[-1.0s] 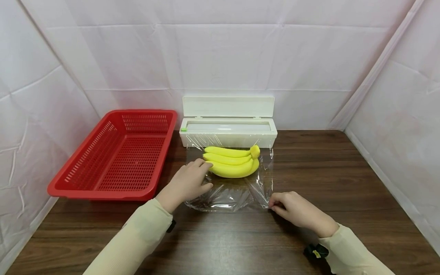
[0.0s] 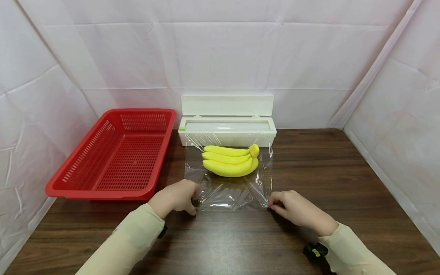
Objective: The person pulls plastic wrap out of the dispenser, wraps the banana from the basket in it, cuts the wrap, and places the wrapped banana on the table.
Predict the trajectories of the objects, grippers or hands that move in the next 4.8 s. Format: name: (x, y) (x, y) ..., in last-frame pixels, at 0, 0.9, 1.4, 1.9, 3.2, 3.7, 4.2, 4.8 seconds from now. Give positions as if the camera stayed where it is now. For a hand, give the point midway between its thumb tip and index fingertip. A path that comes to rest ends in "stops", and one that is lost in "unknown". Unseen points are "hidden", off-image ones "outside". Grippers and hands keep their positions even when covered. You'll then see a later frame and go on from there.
clear plastic wrap: (230, 183) (229, 182) (229, 182) (230, 180) (231, 166) (232, 161) (233, 158) (232, 157)
left hand: (198, 205) (191, 201) (192, 202) (195, 195) (199, 178) (200, 166) (201, 158) (200, 154)
right hand: (271, 204) (273, 204) (273, 204) (276, 199) (284, 180) (282, 169) (280, 160) (274, 157)

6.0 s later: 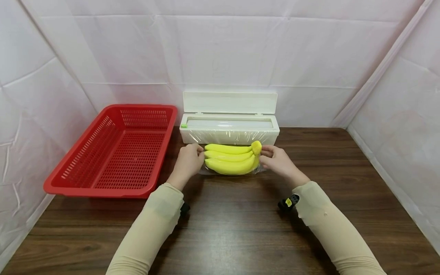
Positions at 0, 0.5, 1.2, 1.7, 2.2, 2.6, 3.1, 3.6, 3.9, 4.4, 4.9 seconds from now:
left hand: (206, 151) (206, 156) (202, 149) (221, 158) (236, 170) (237, 162) (237, 159) (236, 161) (236, 161) (236, 162) (232, 157)
right hand: (259, 151) (252, 153) (254, 153) (253, 154) (255, 156) (254, 152) (263, 145) (255, 153) (243, 158) stops

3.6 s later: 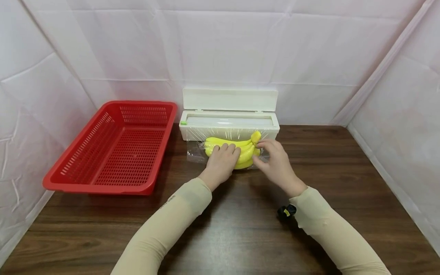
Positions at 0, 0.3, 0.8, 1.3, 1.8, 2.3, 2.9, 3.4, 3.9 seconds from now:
left hand: (235, 158) (236, 159) (236, 160) (232, 155) (230, 151) (230, 156) stops
right hand: (255, 151) (243, 156) (243, 157) (242, 158) (240, 156) (240, 157) (240, 154) (239, 154) (239, 158)

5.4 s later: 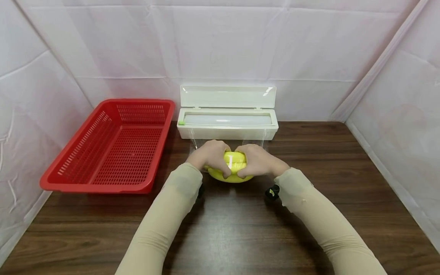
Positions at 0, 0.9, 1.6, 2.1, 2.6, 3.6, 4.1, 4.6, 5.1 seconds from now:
bunch of yellow bananas: (232, 166) (232, 166) (232, 162) (232, 159) (232, 158) (232, 154) (232, 155) (231, 159) (231, 162)
left hand: (228, 167) (230, 165) (233, 162) (232, 159) (233, 158) (232, 152) (231, 153) (231, 155) (231, 160)
right hand: (239, 166) (241, 166) (240, 163) (238, 157) (238, 153) (237, 152) (237, 154) (237, 157) (236, 159)

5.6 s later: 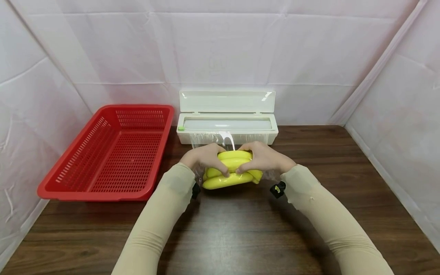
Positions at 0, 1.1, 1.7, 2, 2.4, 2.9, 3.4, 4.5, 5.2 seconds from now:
bunch of yellow bananas: (232, 168) (234, 164) (234, 162) (235, 161) (234, 159) (234, 157) (233, 155) (233, 162) (233, 168)
left hand: (229, 169) (238, 161) (235, 161) (234, 159) (234, 157) (234, 153) (233, 150) (233, 157) (234, 162)
right hand: (238, 164) (240, 160) (238, 158) (236, 152) (237, 152) (238, 154) (238, 152) (238, 158) (237, 161)

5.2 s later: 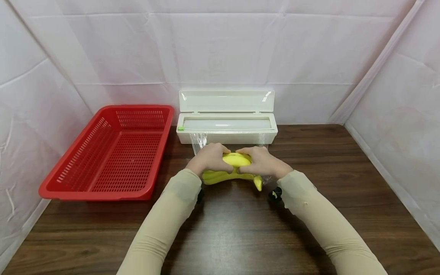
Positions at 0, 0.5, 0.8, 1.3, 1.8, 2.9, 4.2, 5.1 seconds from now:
left hand: (233, 161) (236, 162) (236, 161) (234, 155) (232, 152) (220, 140) (193, 132) (186, 129)
right hand: (237, 160) (237, 161) (237, 160) (235, 159) (235, 157) (228, 154) (212, 139) (198, 130)

